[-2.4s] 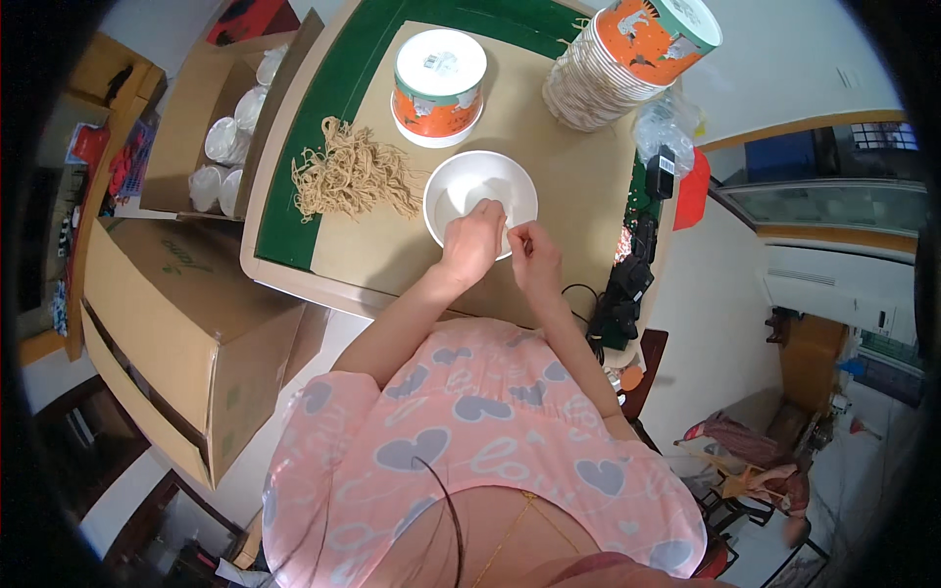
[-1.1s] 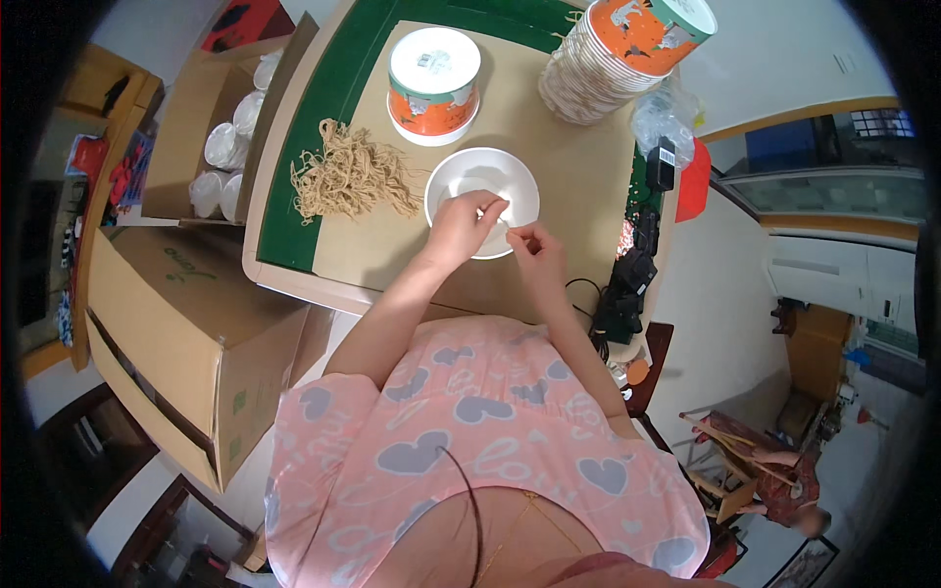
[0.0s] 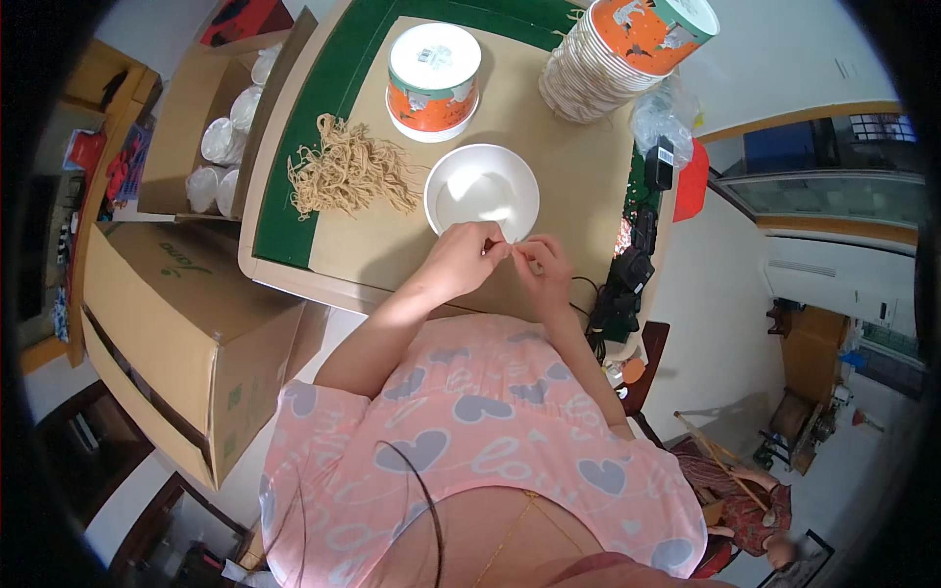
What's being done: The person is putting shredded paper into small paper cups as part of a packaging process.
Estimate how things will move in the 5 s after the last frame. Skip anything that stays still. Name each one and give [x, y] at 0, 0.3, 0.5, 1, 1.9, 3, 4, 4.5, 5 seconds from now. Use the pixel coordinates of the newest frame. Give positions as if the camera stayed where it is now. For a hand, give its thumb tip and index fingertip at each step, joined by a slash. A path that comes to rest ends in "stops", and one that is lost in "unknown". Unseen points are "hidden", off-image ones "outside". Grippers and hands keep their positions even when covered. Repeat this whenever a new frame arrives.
orange Halloween paper bucket: [482, 196] [482, 196] [480, 197] [520, 216] [520, 215] [516, 213] [506, 206] stops
strand of brown twine: [510, 244] [512, 245] [508, 245] [535, 216] [519, 210] [517, 197] [495, 270] [486, 213] [485, 213]
left hand: [505, 246]/[497, 249] [502, 246]/[496, 249] [490, 245]/[484, 245] [468, 251]/[480, 242] [494, 233]/[512, 212] [480, 258]/[487, 254] [463, 227]/[474, 220] [528, 273]/[530, 275] [526, 270]/[531, 263]
right hand: [516, 253]/[521, 249] [516, 252]/[521, 248] [522, 253]/[524, 249] [573, 203]/[572, 199] [496, 273]/[491, 264] [557, 244]/[555, 236] [547, 288]/[545, 266] [529, 289]/[541, 246] [537, 276]/[537, 276]

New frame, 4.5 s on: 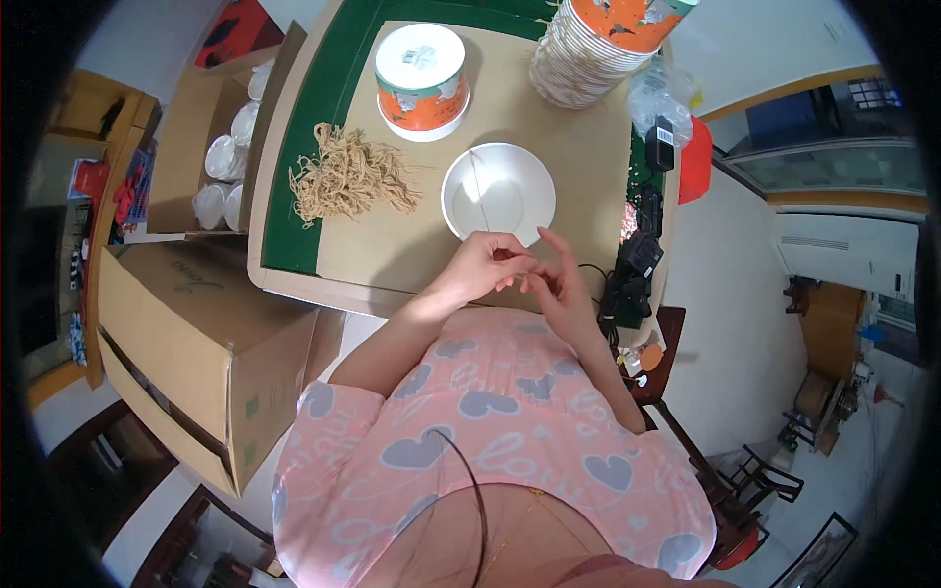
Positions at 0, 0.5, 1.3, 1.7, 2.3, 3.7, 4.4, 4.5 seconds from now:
orange Halloween paper bucket: [498, 197] [498, 197] [498, 197] [498, 197] [488, 176] [499, 191] stops
strand of brown twine: [482, 206] [482, 206] [482, 206] [483, 207] [464, 165] [476, 185] [472, 165] [473, 166]
left hand: [528, 262]/[532, 265] [526, 260]/[532, 253] [522, 260]/[517, 268] [523, 265]/[521, 263] [505, 216]/[517, 202] [516, 241]/[519, 224] [531, 233]/[529, 221] [532, 232]/[529, 224]
right hand: [531, 278]/[540, 234] [538, 265]/[539, 265] [534, 264]/[530, 263] [532, 267]/[532, 267] [524, 218]/[526, 216] [533, 232]/[538, 229] [536, 225]/[535, 225] [537, 224]/[536, 223]

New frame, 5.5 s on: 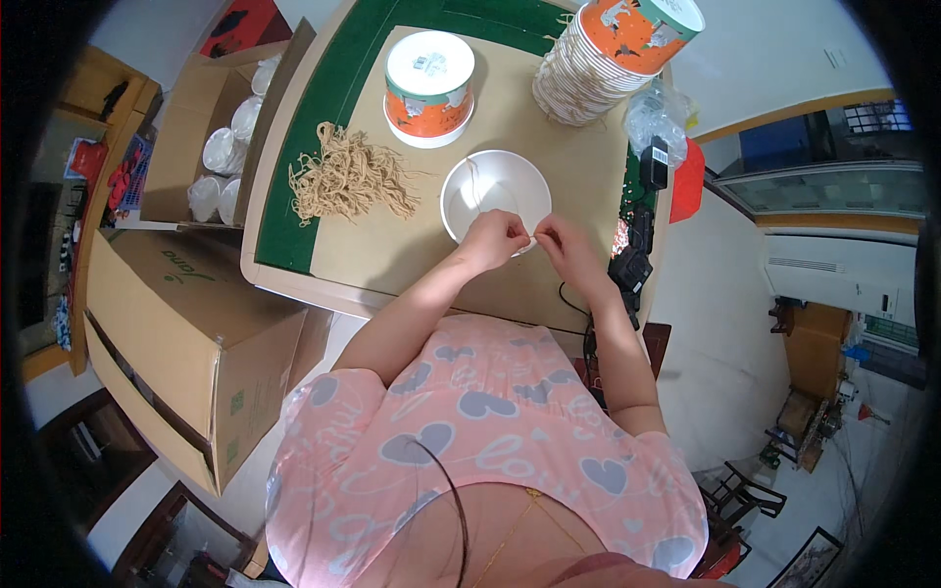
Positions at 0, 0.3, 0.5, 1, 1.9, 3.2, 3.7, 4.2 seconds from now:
strand of brown twine: [475, 184] [475, 183] [475, 185] [475, 192] [469, 186] [452, 208] stops

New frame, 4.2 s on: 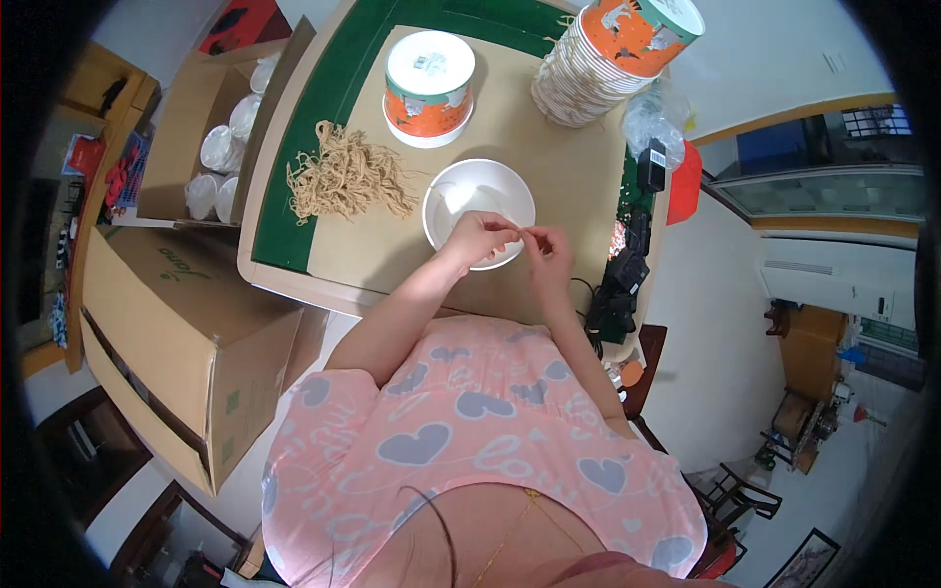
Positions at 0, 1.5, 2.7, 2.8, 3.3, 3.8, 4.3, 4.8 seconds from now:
orange Halloween paper bucket: [478, 207] [478, 207] [479, 208] [478, 208] [477, 209] [476, 209] [475, 211] [458, 231]
strand of brown twine: [447, 204] [444, 204] [445, 199] [445, 199] [445, 200] [446, 206] [449, 218] [432, 247]
left hand: [513, 233]/[517, 233] [497, 225]/[499, 229] [498, 217]/[502, 232] [499, 215]/[502, 230] [499, 221]/[495, 229] [499, 212]/[489, 214] [526, 238]/[516, 253] [521, 224]/[515, 246]

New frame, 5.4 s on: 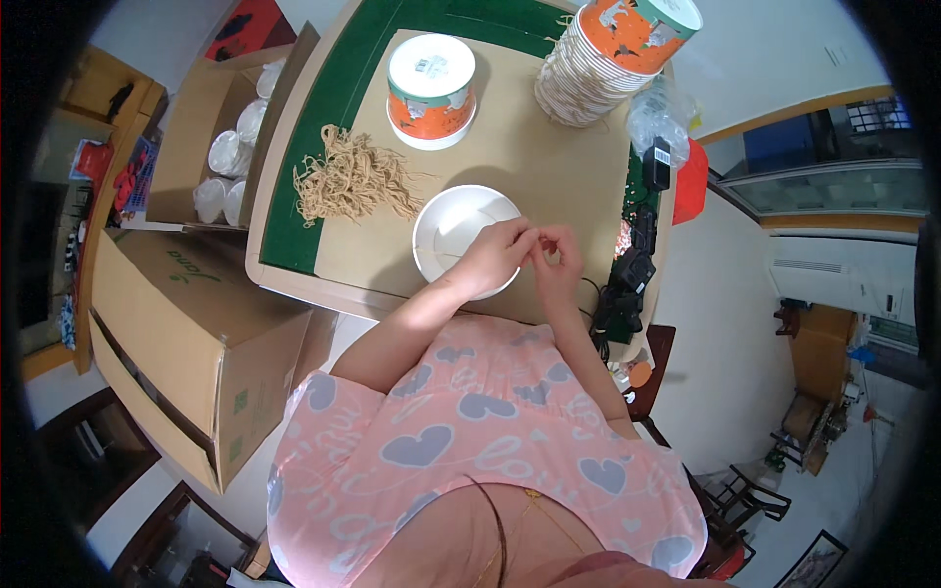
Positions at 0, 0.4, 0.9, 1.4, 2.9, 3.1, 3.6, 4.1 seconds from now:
orange Halloween paper bucket: [465, 235] [467, 238] [466, 239] [472, 237] [613, 44] outside outside [660, 24]
strand of brown twine: [444, 254] [444, 258] [446, 262] [450, 263] hidden outside hidden hidden
left hand: [534, 234]/[528, 254] [535, 234]/[526, 253] [539, 235]/[528, 254] [543, 246]/[531, 264] [544, 24]/outside outside outside [645, 5]/outside
right hand: [531, 239]/[536, 234] [534, 245]/[539, 240] [536, 244]/[540, 238] [534, 243]/[540, 238] [690, 67]/[677, 59] [761, 18]/outside [734, 19]/outside [707, 32]/[690, 1]

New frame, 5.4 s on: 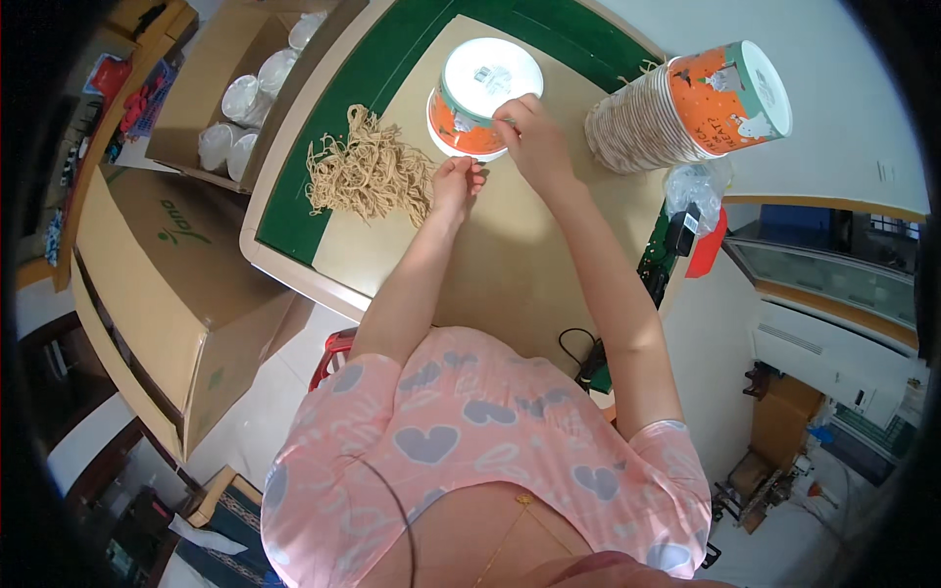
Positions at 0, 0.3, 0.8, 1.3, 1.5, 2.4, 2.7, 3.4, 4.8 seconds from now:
orange Halloween paper bucket: [487, 93] [487, 92] [566, 76] [526, 283] [524, 276] [537, 271] stops
strand of brown twine: hidden hidden hidden hidden hidden [397, 123] [361, 118] [503, 350] [517, 338]
left hand: [466, 159]/[473, 162] [469, 157]/[473, 162] [478, 150]/[482, 159] [469, 230]/[492, 244] [466, 235]/[483, 250] [390, 108]/[391, 111] [283, 47]/[294, 48] [490, 359]/[487, 354] [516, 341]/[511, 345]
right hand: [501, 124]/[504, 120] [504, 124]/[508, 121] [658, 110]/[660, 103] [576, 276]/[571, 265] [577, 275]/[569, 266] [614, 289]/[625, 273] [616, 289]/[624, 273] [529, 326]/[511, 321] [520, 345]/[522, 344]

